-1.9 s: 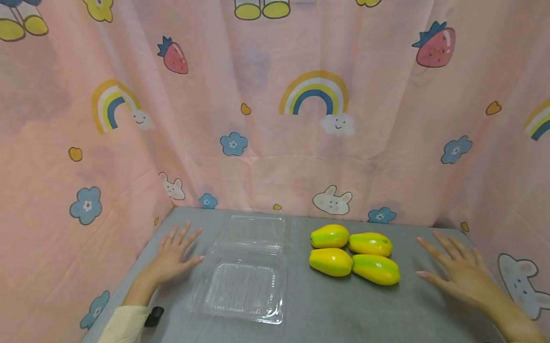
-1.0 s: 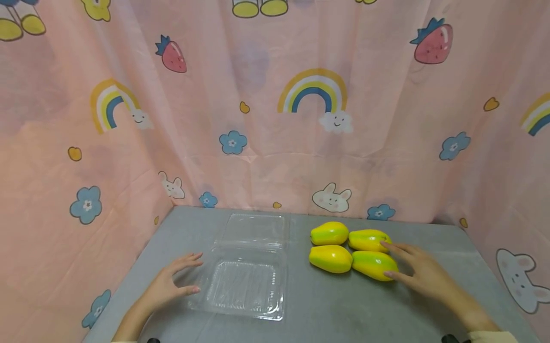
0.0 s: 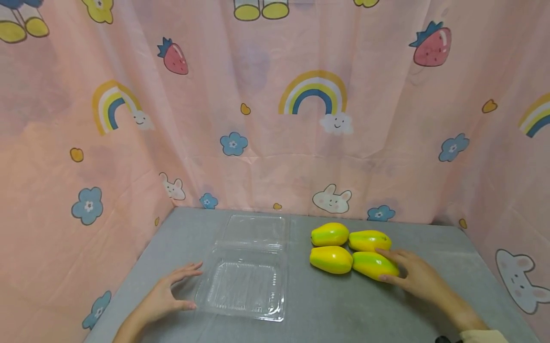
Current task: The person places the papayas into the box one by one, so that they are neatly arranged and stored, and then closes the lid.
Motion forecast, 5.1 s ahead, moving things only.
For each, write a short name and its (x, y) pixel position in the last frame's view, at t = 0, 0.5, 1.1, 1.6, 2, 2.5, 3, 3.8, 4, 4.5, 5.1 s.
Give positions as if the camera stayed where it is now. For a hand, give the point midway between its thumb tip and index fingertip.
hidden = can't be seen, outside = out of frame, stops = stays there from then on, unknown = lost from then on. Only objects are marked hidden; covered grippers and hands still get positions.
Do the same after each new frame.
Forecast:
yellow-green papaya: (376, 267) (379, 267) (380, 262) (371, 254) (360, 252) (335, 250) (311, 251) (284, 252) (278, 251) (263, 250) (243, 250)
right hand: (382, 262) (386, 264) (387, 259) (380, 251) (369, 249) (345, 246) (321, 249) (295, 249) (288, 249) (273, 246) (254, 245)

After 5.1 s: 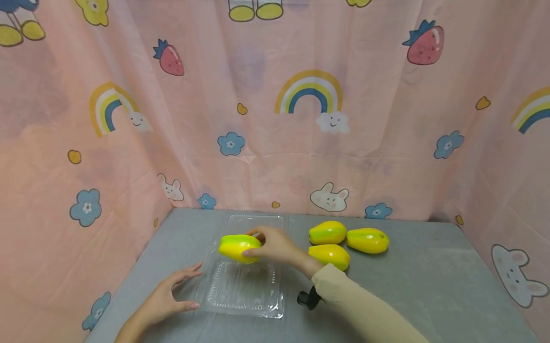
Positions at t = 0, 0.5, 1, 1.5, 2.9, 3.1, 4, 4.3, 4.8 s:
yellow-green papaya: (241, 249) (225, 248) (220, 252) (222, 257) (225, 263) stops
right hand: (252, 244) (238, 244) (233, 247) (235, 254) (241, 259) (241, 259) (243, 258) (248, 254) (274, 251)

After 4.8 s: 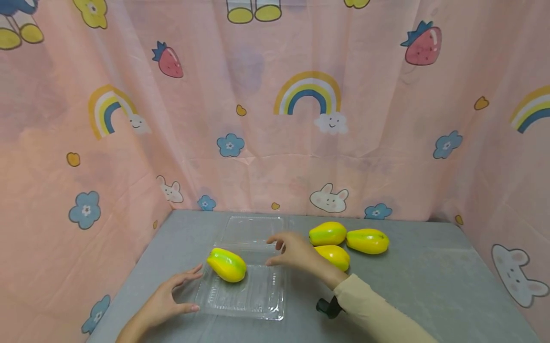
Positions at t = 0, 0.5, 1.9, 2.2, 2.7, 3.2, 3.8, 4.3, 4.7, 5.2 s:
yellow-green papaya: (334, 257) (334, 257) (328, 258) (328, 258) (330, 259) (329, 260) (320, 257) (302, 251) (289, 248) (273, 247)
right hand: (274, 252) (314, 246) (341, 252) (341, 253) (342, 255) (341, 257) (332, 256) (317, 249) (304, 247) (289, 248)

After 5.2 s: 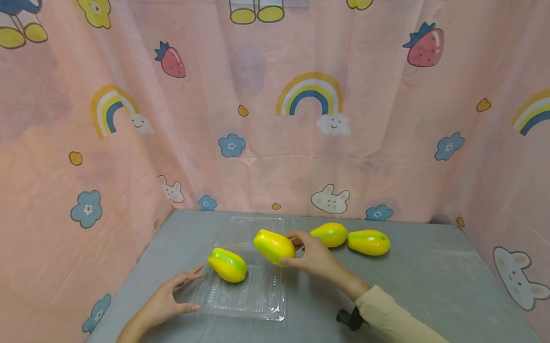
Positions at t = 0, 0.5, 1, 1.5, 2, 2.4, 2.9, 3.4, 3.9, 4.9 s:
yellow-green papaya: (274, 248) (264, 254) (259, 260) (260, 262) (260, 265) stops
right hand: (290, 248) (279, 253) (274, 259) (276, 261) stops

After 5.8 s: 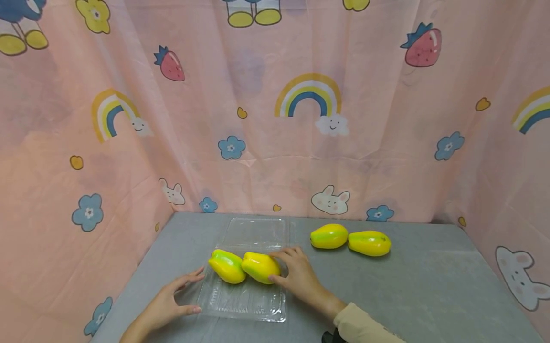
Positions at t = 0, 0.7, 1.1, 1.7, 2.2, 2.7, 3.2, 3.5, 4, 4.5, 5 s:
yellow-green papaya: (329, 236) (329, 236) (329, 236) (329, 236) (329, 236) (328, 237) (328, 237) (326, 236) (317, 239) (300, 241) (276, 253)
right hand: (276, 265) (274, 268) (276, 265) (303, 242) (328, 232) (337, 231) (337, 231) (335, 231) (326, 234) (311, 237) (289, 251)

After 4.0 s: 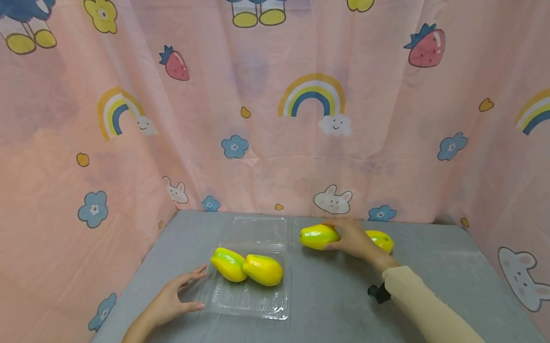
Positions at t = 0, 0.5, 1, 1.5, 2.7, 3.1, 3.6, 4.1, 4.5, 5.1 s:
yellow-green papaya: (320, 237) (303, 239) (280, 251) (257, 270) (224, 289) stops
right hand: (328, 233) (314, 236) (291, 250) (266, 269) (237, 288) (234, 290) (234, 290) (235, 291) (236, 290) (241, 291)

